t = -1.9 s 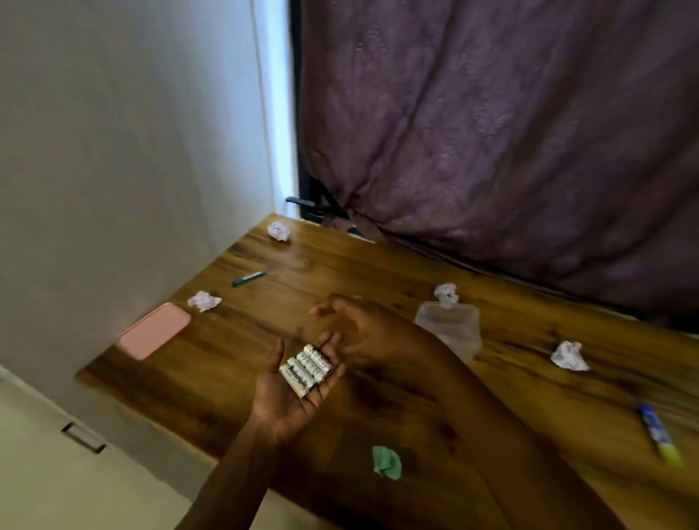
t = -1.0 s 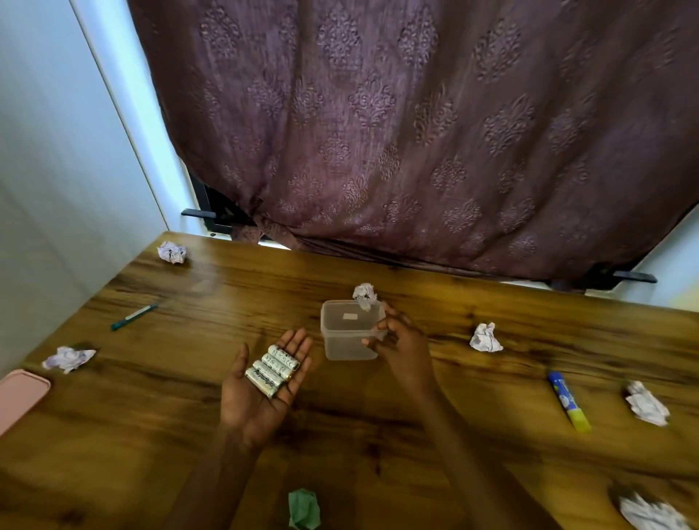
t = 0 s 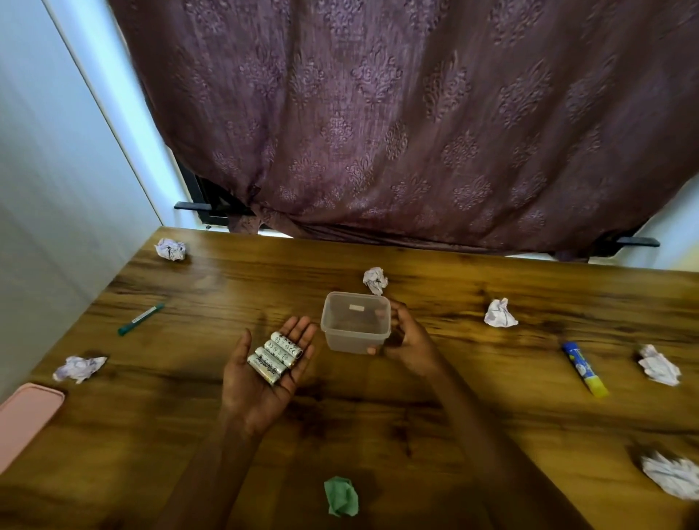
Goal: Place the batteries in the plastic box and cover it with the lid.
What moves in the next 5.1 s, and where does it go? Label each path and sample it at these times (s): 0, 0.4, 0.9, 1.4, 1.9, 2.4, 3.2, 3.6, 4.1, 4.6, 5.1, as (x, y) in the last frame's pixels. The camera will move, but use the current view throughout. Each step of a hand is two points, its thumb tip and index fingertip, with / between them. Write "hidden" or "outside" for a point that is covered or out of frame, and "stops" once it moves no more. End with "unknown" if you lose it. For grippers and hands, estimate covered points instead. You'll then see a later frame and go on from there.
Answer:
clear plastic box: (356, 322) (343, 343) (343, 343) (343, 343) (343, 343) (343, 343) (341, 328) (350, 327) (344, 331) stops
white AA battery: (286, 344) (283, 345) (284, 349) (320, 319) (301, 317) (301, 317) (301, 317) (301, 317) (301, 317) (301, 317) hidden
white AA battery: (278, 353) (264, 352) (253, 359) (233, 329) (249, 316) (247, 294) (289, 303) (289, 303) (289, 303) (289, 303) hidden
white AA battery: (270, 361) (271, 360) (279, 360) (256, 344) (270, 336) (274, 333) (268, 330) (270, 332) (286, 332) (346, 332) hidden
white AA battery: (262, 369) (263, 369) (272, 365) (251, 352) (264, 343) (267, 340) (261, 338) (263, 340) (279, 337) (278, 336) (299, 321)
left hand: (249, 331)/(298, 325) (256, 322)/(307, 323) (266, 316)/(320, 331) (244, 308)/(297, 314) (257, 301)/(309, 310) (262, 290)/(314, 310) (256, 297)/(307, 306) (258, 298)/(310, 307) (264, 291)/(312, 302) (266, 295)/(320, 306) (276, 289)/(328, 299)
right hand: (366, 354)/(379, 302) (373, 326)/(387, 268) (311, 361)/(287, 323) (336, 339)/(332, 308) (316, 304)/(309, 283) (296, 333)/(287, 296) (356, 361)/(356, 292) (368, 355)/(355, 284) (290, 347)/(281, 315) (335, 317)/(335, 276) (297, 339)/(289, 299)

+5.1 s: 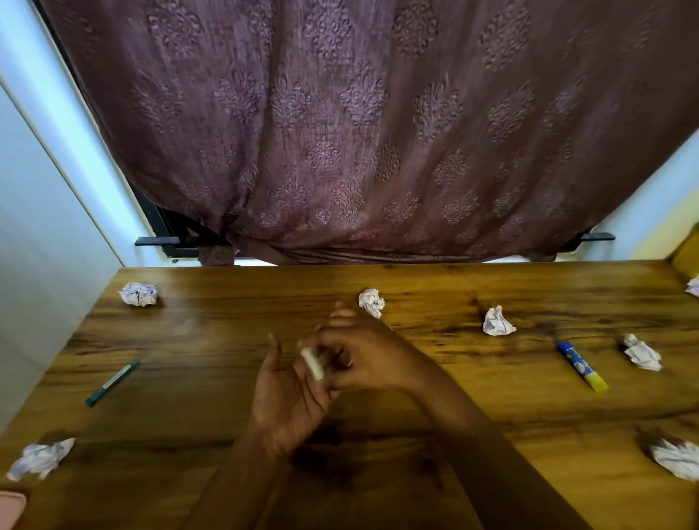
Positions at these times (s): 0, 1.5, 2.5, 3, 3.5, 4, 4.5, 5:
pink lid: (10, 508) (10, 508) outside (292, 339) (354, 360) stops
left hand: (280, 331)/(335, 333) (206, 454)/(191, 417) outside (246, 357)/(239, 337) (330, 388)/(326, 364) (321, 351)/(311, 314) (336, 332)/(322, 312) (336, 335)/(322, 301)
right hand: (315, 386)/(299, 341) (279, 382)/(269, 364) (15, 492)/outside (319, 365)/(325, 344) (380, 385)/(383, 361) (391, 337)/(397, 312) (357, 323)/(364, 312) (367, 320)/(373, 305)

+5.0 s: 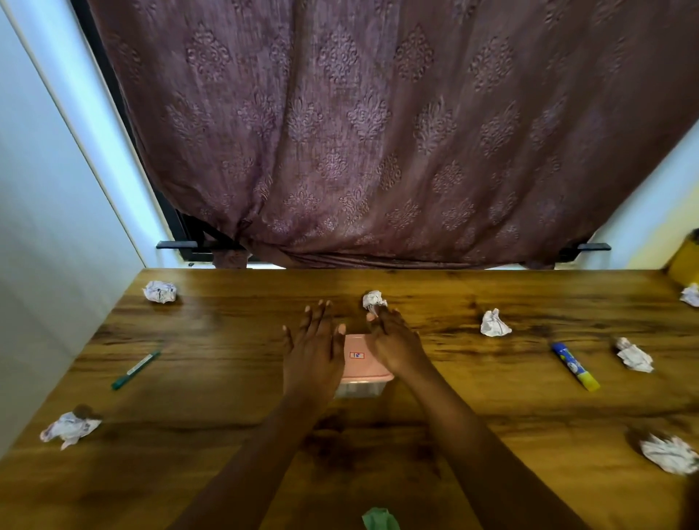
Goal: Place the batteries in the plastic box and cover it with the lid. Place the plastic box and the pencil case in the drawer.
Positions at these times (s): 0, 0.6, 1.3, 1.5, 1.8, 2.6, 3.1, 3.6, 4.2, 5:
left hand: (340, 327)/(329, 298) (343, 358)/(339, 324) (323, 484)/(312, 432) outside outside outside outside outside outside outside
right hand: (369, 317)/(376, 305) (367, 340)/(370, 314) (396, 452)/(399, 414) outside/(435, 519) outside outside outside outside outside outside

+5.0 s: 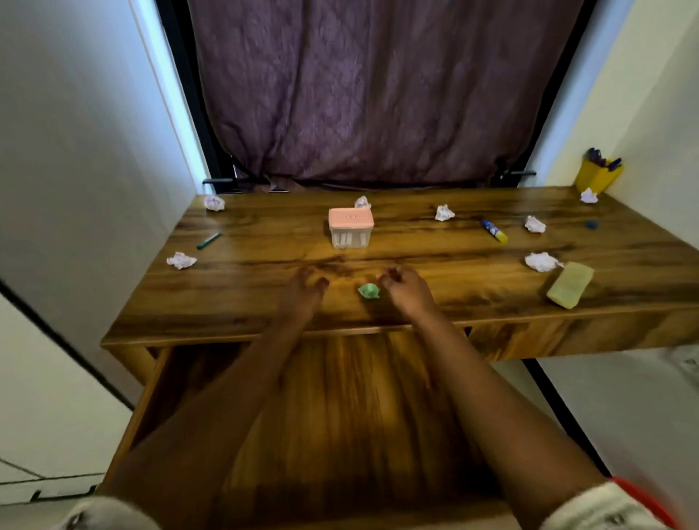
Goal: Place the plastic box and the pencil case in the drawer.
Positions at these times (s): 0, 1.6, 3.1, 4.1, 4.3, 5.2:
clear plastic box: (351, 233) (418, 435) (466, 465) (460, 465) stops
pink lid: (351, 217) (419, 413) (468, 456) stops
yellow-green pencil case: (570, 284) (570, 284) (570, 284) (568, 289) (561, 298) (416, 405)
left hand: (322, 281)/(314, 276) (399, 416)/(388, 392) (442, 447)/(431, 431) (448, 305)/(439, 282) (448, 305)/(439, 282) (405, 422)/(392, 385)
right hand: (378, 275)/(382, 271) (443, 413)/(438, 406) (463, 416)/(450, 404) (582, 295)/(554, 272) (569, 309)/(548, 279) (421, 422)/(406, 387)

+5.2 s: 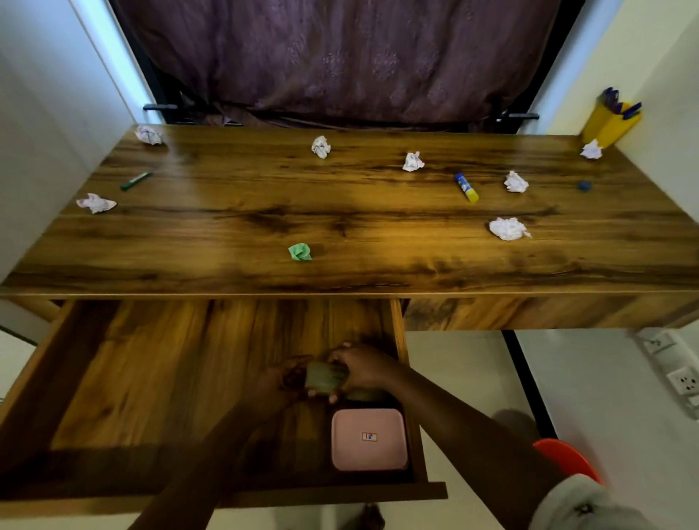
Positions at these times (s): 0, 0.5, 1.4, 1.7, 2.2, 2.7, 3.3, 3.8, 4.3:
yellow-green pencil case: (336, 378) (347, 397) hidden hidden hidden (350, 396) stops
green and white pen: (137, 180) (137, 180) (137, 180) (137, 180) (144, 191) (196, 303) hidden hidden hidden
left hand: (314, 397)/(311, 357) (317, 417)/(316, 376) (136, 260)/(126, 240) (126, 236)/(101, 216) (125, 236)/(101, 214) (150, 323)/(130, 290) (181, 486)/(193, 474) (233, 445)/(231, 442) (403, 254)/(401, 236)
right hand: (331, 398)/(329, 359) (353, 396)/(342, 378) (190, 266)/(198, 250) (166, 209)/(166, 199) (141, 186)/(145, 185) (198, 311)/(194, 301) (291, 450)/(287, 442) (312, 373)/(306, 369) (475, 221)/(475, 213)

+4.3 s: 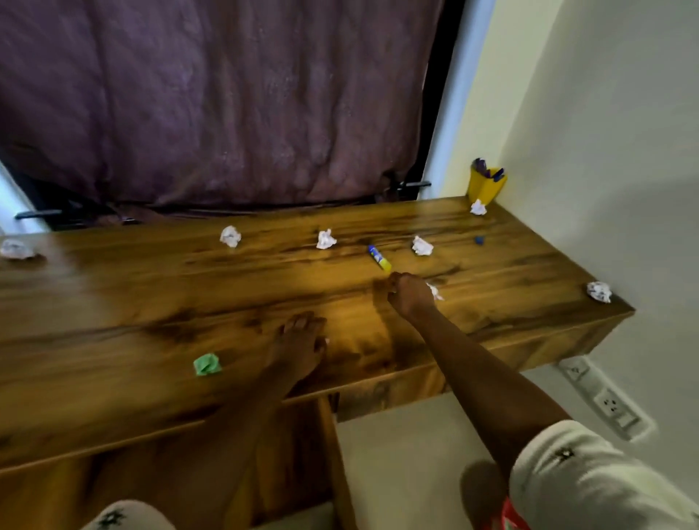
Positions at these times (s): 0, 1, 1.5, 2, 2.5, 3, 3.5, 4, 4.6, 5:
blue and yellow glue stick: (380, 259) (285, 389) outside outside stops
small blue sharpener: (479, 239) (479, 239) (479, 239) (479, 239) (479, 239) (479, 239) (487, 251) (320, 433) outside outside
left hand: (327, 340)/(322, 319) (209, 461)/(209, 437) outside outside (385, 373)/(384, 350) (441, 293)/(407, 266) (445, 294)/(410, 268) (302, 456)/(305, 433) outside outside
right hand: (391, 293)/(390, 284) (292, 377)/(290, 365) outside outside (439, 330)/(438, 323) (483, 247)/(489, 230) (482, 257)/(484, 249) (319, 452)/(319, 420) outside outside

